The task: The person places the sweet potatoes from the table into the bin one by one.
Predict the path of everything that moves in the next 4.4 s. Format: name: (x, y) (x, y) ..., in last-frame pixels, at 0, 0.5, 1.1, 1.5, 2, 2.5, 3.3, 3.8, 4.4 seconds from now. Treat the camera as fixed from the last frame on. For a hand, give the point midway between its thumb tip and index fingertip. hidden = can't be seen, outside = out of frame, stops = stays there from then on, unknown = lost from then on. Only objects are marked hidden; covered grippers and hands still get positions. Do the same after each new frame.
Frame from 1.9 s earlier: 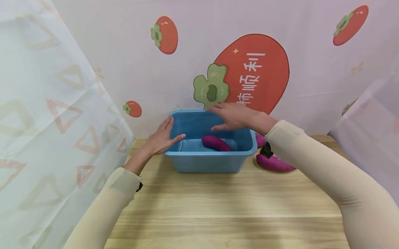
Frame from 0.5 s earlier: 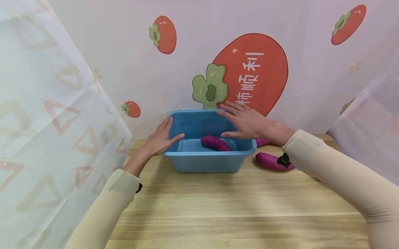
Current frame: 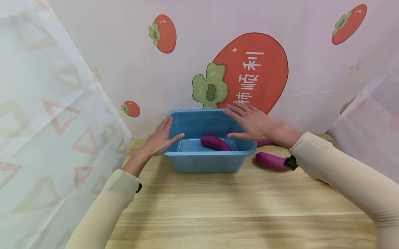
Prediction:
right hand: (227, 123) (233, 123) (243, 123) (248, 124) (254, 126) (259, 128) (263, 136) (264, 142) (262, 148)

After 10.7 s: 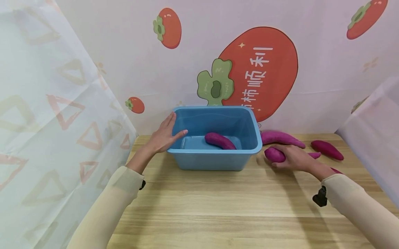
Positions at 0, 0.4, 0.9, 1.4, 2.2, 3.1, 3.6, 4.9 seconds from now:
long tapered purple sweet potato: (289, 156) (291, 154) (295, 150) (299, 146) (300, 138) (301, 131) (297, 126) (284, 120)
right hand: (273, 158) (274, 156) (278, 152) (280, 147) (281, 140) (280, 134) (277, 131) (264, 125)

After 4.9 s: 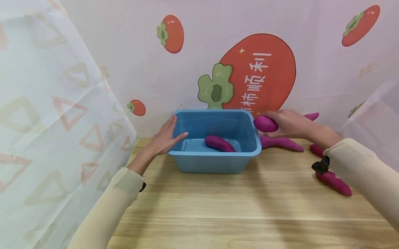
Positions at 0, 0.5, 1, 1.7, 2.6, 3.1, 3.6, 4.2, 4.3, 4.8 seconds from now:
long tapered purple sweet potato: (282, 122) (276, 121) (269, 120) (258, 118) (244, 116) (236, 116) (230, 115) (223, 116) (222, 116) (217, 117)
right hand: (263, 128) (256, 127) (250, 127) (240, 126) (226, 124) (219, 124) (212, 122) (204, 123) (204, 123) (199, 123)

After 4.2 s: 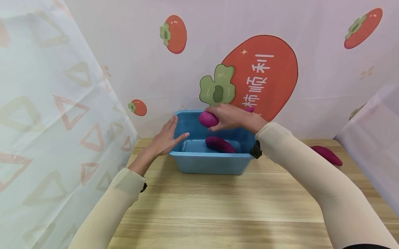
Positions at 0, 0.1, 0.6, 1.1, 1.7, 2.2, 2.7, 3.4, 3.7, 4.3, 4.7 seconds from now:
right hand: (206, 124) (206, 124) (201, 124) (199, 124) (204, 119) (210, 117) (216, 116) (228, 116) (232, 116) (241, 116) (246, 117)

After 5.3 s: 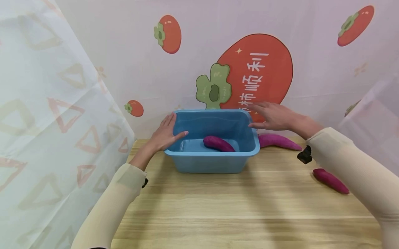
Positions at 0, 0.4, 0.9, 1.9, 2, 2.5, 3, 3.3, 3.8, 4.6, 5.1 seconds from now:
right hand: (250, 117) (255, 118) (259, 120) (264, 125) (265, 126) (265, 129) (265, 134) (265, 136) (266, 140) (265, 142) (263, 143)

